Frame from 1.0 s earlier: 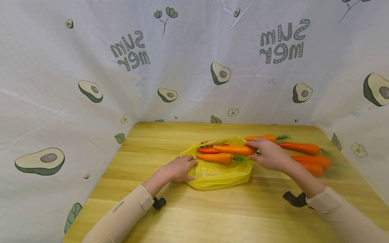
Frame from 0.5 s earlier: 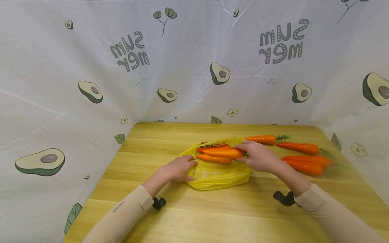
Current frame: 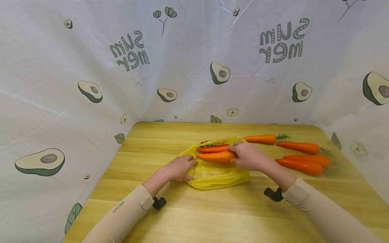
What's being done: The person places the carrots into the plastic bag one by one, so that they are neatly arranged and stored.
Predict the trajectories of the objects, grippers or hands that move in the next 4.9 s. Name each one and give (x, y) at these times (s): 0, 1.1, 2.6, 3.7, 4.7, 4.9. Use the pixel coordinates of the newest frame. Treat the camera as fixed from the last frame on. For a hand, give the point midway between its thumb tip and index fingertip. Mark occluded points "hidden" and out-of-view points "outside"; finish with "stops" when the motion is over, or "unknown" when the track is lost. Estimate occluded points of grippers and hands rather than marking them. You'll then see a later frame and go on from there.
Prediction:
light orange carrot: (219, 157) (218, 163) stops
right hand: (236, 157) (235, 164) (234, 165) (234, 166) (255, 160) (264, 158)

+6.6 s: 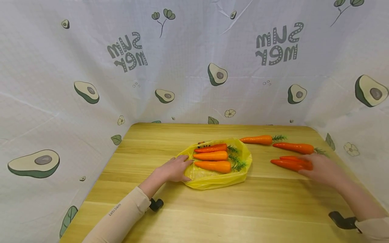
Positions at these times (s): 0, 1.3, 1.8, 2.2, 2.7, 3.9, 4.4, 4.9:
dark orange carrot: (294, 165) (296, 169) (295, 169) (293, 167) (285, 160) (269, 152) (254, 153) (238, 157)
thick dark orange carrot: (298, 159) (298, 159) (298, 159) (298, 159) (294, 150) hidden hidden (302, 164)
right hand: (306, 166) (307, 170) (309, 174) (311, 172) (301, 166) (283, 156) (268, 158) (254, 161)

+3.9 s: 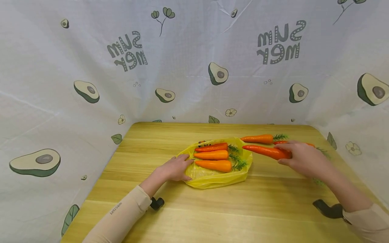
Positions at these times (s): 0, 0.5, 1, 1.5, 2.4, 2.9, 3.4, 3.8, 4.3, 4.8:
dark orange carrot: (269, 152) (255, 153) (239, 157) (227, 161) (216, 170) (215, 175) stops
right hand: (284, 156) (269, 157) (254, 161) (243, 164) (231, 171) (232, 178) (233, 177) (232, 177) (238, 172) (253, 163)

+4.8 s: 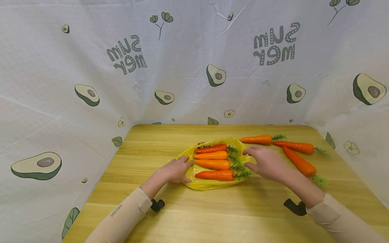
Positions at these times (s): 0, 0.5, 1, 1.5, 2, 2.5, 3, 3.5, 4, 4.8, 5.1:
thick dark orange carrot: (301, 163) (301, 163) (301, 163) (301, 163) (293, 160) (293, 161) (290, 161) (286, 157) (275, 151) (258, 145) (251, 144)
right hand: (252, 162) (272, 157) (287, 155) (297, 157) (302, 162) (303, 163) (306, 168) (300, 166) (292, 157) (274, 151) (266, 148)

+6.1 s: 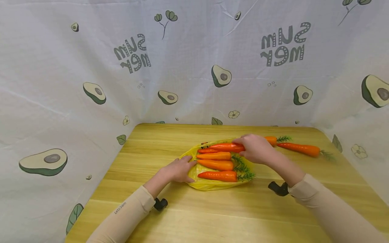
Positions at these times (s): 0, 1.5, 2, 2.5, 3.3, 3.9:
thick dark orange carrot: (229, 147) (216, 150) stops
right hand: (244, 149) (232, 149) (231, 149) (232, 148) (258, 139) (269, 140)

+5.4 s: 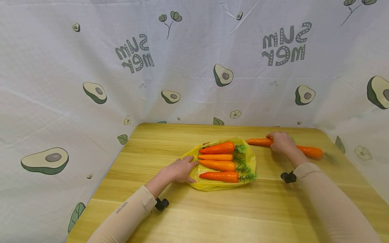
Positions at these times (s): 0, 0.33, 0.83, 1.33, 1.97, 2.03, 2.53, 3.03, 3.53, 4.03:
slender orange carrot: (261, 142) (261, 142) (260, 140) (260, 137) (260, 135) (260, 135) (257, 135) (255, 136) (249, 138) (236, 143)
right hand: (279, 140) (279, 140) (280, 139) (278, 137) (278, 136) (278, 136) (275, 138) (268, 142) (260, 145) (248, 150)

